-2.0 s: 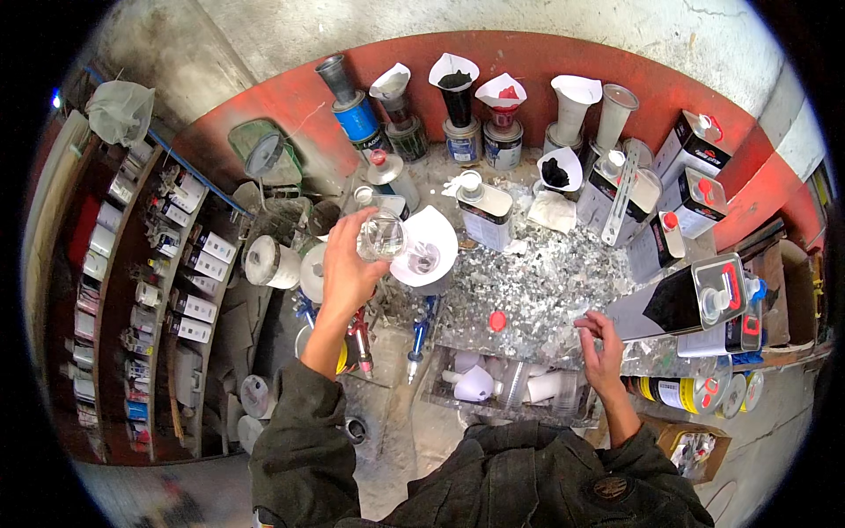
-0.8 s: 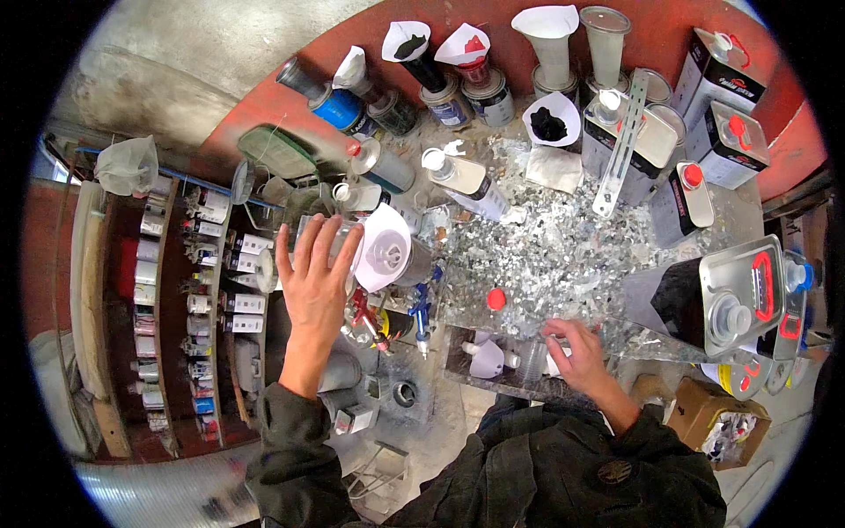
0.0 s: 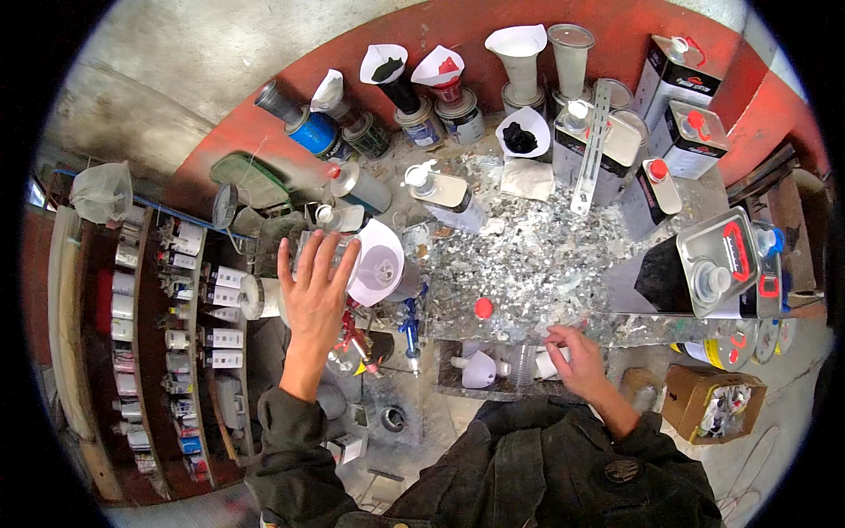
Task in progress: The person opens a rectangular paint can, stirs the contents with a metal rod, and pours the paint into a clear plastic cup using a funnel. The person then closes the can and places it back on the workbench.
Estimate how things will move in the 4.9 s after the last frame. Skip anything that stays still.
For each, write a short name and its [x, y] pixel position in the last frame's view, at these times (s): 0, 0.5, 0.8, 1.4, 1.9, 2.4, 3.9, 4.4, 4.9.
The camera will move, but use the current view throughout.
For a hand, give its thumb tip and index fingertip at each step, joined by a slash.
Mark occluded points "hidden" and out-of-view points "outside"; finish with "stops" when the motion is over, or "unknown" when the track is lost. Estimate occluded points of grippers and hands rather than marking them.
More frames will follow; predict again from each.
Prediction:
clear plastic cup: [327, 259] [312, 296] [486, 303] [509, 276] [518, 274] stops
blue spout cap: [770, 240] [770, 240] [770, 240] [780, 246] [792, 230] [728, 281] [716, 280] [730, 274] [722, 282]
left hand: [337, 274]/[353, 241] [342, 310]/[313, 269] [500, 319]/[474, 280] [512, 294]/[492, 258] [485, 313]/[457, 280] [494, 326]/[468, 291] [491, 335]/[469, 301] [532, 351]/[529, 310] [529, 218]/[510, 194]
right hand: [551, 348]/[553, 331] [556, 362]/[557, 349] [587, 372]/[591, 359] [784, 274]/[790, 264] [788, 233]/[792, 222] [735, 297]/[733, 265] [715, 271]/[749, 272] [752, 260]/[752, 250] [732, 270]/[743, 266]

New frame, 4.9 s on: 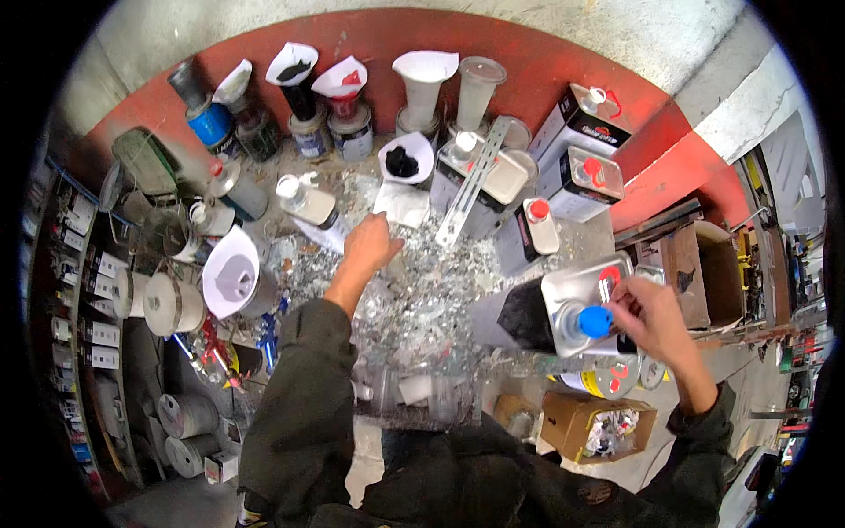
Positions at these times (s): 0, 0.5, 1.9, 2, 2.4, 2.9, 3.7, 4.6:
large black and white rectangular can: [552, 312] [557, 314] [561, 309] [584, 306] [767, 213] [684, 179] [627, 150] [646, 145]
blue spout cap: [594, 321] [594, 321] [589, 340] [623, 335] hidden [714, 107] [644, 108] [647, 107]
white folded cloth: [401, 205] [374, 213] [441, 400] [423, 407] [397, 390] [385, 400] [383, 378] [436, 275]
left hand: [396, 244]/[381, 218] [390, 212]/[374, 216] [432, 390]/[427, 392] [414, 397]/[411, 397] [380, 380]/[362, 374] [375, 391]/[360, 382] [373, 390]/[355, 393] [437, 278]/[425, 272]
right hand: [608, 309]/[622, 305] [600, 314]/[614, 312] [611, 277]/[615, 307] [651, 271]/[644, 301] unknown

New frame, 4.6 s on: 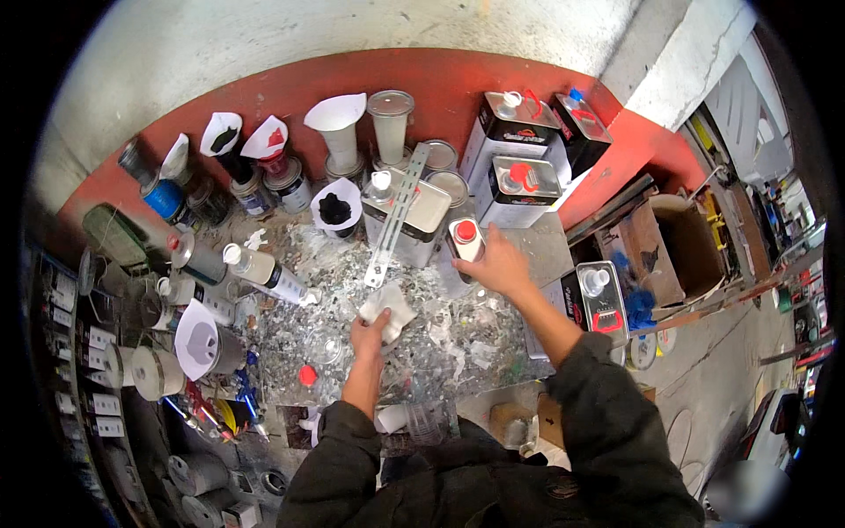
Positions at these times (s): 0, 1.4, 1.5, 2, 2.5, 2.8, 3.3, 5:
small rectangular can: [465, 247] [453, 339] [456, 338] [455, 336] [453, 339] [454, 338] [454, 339] [466, 337]
red screw cap: [465, 231] [454, 342] [456, 339] [459, 333] [456, 339] [455, 339] [456, 340] [610, 310]
left hand: [387, 313]/[377, 308] [465, 357]/[448, 323] [464, 356]/[449, 324] [463, 358]/[443, 320] stops
right hand: [459, 259]/[487, 229] [453, 353]/[459, 330] [459, 351]/[470, 325] [462, 343]/[477, 329] [451, 347]/[462, 322] [459, 349]/[463, 328] [455, 349]/[464, 327] [604, 316]/[616, 297]

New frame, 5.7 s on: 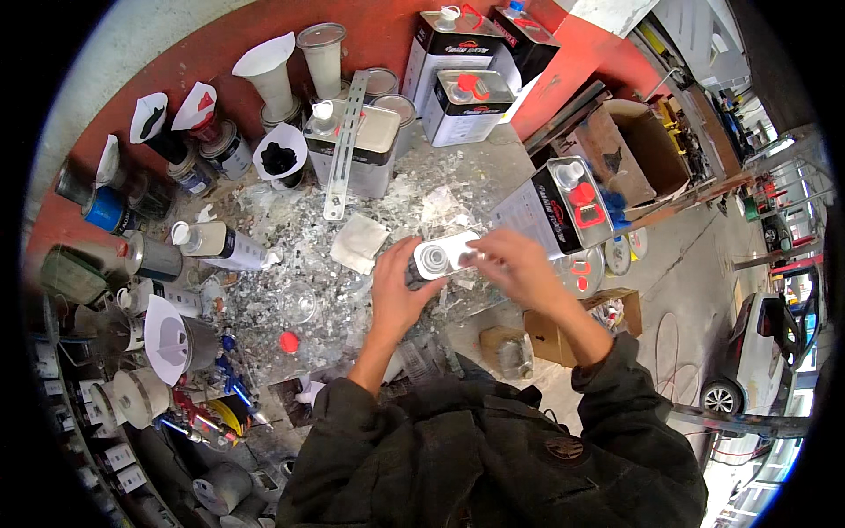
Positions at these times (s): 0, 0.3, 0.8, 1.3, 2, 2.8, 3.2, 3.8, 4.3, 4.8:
left hand: [441, 281]/[419, 240] [443, 278]/[434, 242] [446, 275]/[437, 243] [453, 275]/[438, 243] [466, 264]/[461, 251] [464, 245]/[454, 238] [438, 252]/[425, 239] [460, 273]/[444, 243] [459, 272]/[441, 243] [457, 270]/[447, 248]
right hand: [490, 255]/[489, 240] [447, 272]/[448, 261] [450, 273]/[450, 262] [446, 263]/[449, 249] [451, 262]/[464, 266] [462, 229]/[456, 235] [467, 226]/[462, 236] [462, 238]/[468, 257] [460, 251]/[460, 256] [459, 257]/[454, 259]

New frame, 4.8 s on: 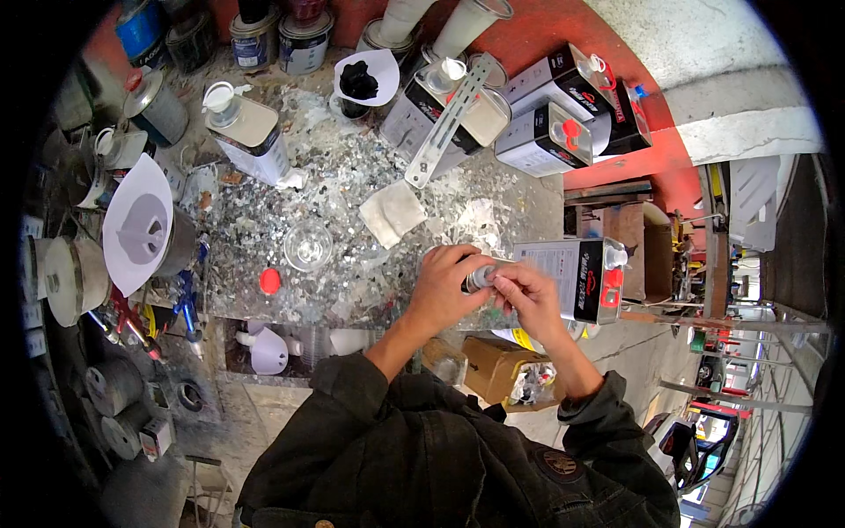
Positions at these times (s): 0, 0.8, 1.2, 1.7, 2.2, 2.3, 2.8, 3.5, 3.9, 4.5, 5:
small rectangular can: [478, 279] [461, 287] [465, 280] [450, 269] [463, 267] stops
left hand: [487, 291]/[489, 265] [481, 293]/[487, 268] [469, 291]/[480, 266] [453, 285]/[462, 258] [418, 261]/[422, 241] [407, 255]/[409, 243] [381, 251]/[377, 251] [470, 321]/[459, 324] [481, 334]/[482, 320] [501, 374]/[511, 345] [548, 431]/[556, 410]
right hand: [499, 281]/[491, 279] [491, 269]/[476, 276] [484, 294]/[488, 267] [470, 289]/[481, 263] [509, 353]/[523, 338] [509, 371]/[522, 357] [521, 408]/[528, 397] [522, 447]/[526, 440] [493, 474]/[493, 469] [490, 498]/[491, 494] [511, 525]/[510, 522]

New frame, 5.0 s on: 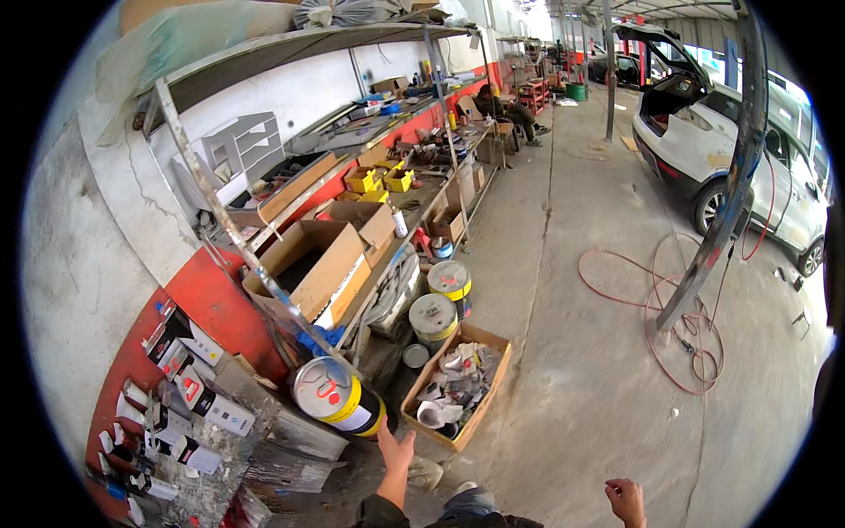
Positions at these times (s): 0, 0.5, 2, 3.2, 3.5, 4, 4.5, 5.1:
left hand: [416, 428]/[387, 413] [573, 361]/[554, 341] [765, 332]/[761, 320] [805, 322]/[800, 317] unknown
right hand: [609, 489]/[610, 485] [684, 474]/[682, 473] unknown

